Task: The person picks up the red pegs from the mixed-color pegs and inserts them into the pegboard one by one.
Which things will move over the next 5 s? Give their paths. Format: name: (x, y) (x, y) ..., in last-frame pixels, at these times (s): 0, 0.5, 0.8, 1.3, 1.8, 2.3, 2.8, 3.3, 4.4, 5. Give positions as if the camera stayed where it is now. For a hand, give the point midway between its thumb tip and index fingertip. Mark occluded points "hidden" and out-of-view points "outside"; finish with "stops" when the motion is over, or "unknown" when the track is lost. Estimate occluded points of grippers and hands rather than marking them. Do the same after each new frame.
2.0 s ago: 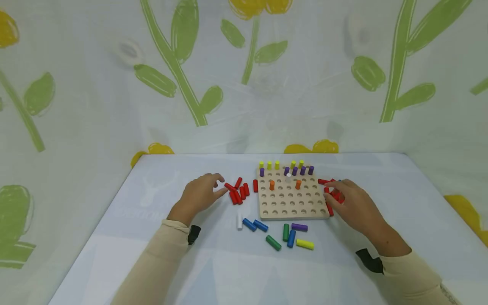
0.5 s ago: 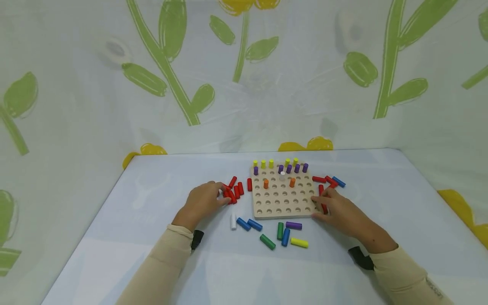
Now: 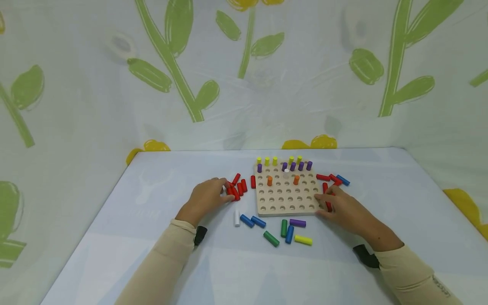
red peg: (236, 194) (236, 194) (237, 194) (237, 194) (238, 194) (239, 192) (241, 191) (245, 188) (261, 189) (262, 194)
left hand: (229, 194) (231, 195) (232, 195) (234, 195) (237, 195) (239, 196) (242, 195) (248, 193) (262, 194) (264, 198)

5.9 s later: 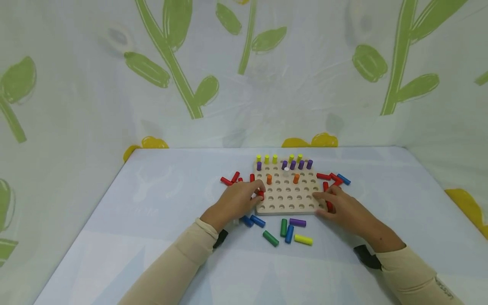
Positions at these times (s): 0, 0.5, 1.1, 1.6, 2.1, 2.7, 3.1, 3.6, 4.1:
left hand: (263, 199) (263, 198) (262, 195) (240, 178) (225, 179) (223, 183) (226, 186) (227, 183) (230, 179)

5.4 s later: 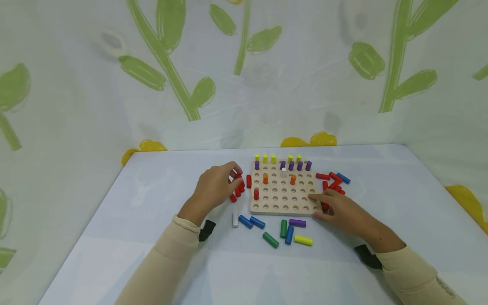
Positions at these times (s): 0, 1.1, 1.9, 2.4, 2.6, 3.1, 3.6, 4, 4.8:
red peg: (238, 177) (253, 195) (255, 203) stops
left hand: (240, 179) (252, 200) (255, 204) (255, 206) (255, 207) (246, 196) (237, 193) (233, 192) (231, 196)

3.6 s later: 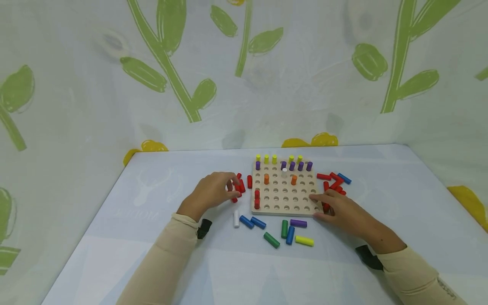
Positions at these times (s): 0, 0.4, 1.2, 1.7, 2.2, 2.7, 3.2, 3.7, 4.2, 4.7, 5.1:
red peg: (234, 199) (234, 199) (233, 196) (232, 194) (232, 194) (235, 194) (238, 191) (241, 185) (248, 180) (254, 181) (260, 185)
left hand: (238, 193) (234, 193) (232, 197) (232, 198) (233, 198) (236, 199) (239, 195) (243, 188) (249, 182) (256, 182) (262, 187)

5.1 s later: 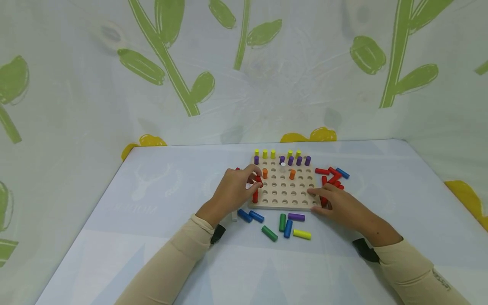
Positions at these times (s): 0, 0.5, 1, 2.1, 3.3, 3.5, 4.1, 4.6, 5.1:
red peg: (258, 179) (261, 181) (263, 183) (264, 186) (264, 187) stops
left hand: (260, 182) (263, 185) (265, 186) (265, 189) (265, 189) (261, 183) (238, 172) (235, 173) (234, 173)

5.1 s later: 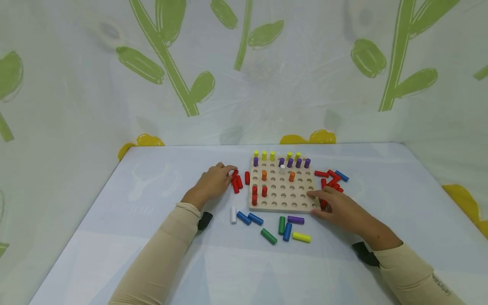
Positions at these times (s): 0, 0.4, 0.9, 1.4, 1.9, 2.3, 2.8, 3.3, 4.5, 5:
red peg: (234, 175) (234, 174) (233, 174) (232, 172) (230, 173) (229, 172) (234, 169) (245, 170) (260, 189) (262, 195)
left hand: (233, 175) (233, 175) (233, 176) (232, 175) (232, 176) (231, 175) (236, 171) (247, 173) (262, 193) (263, 201)

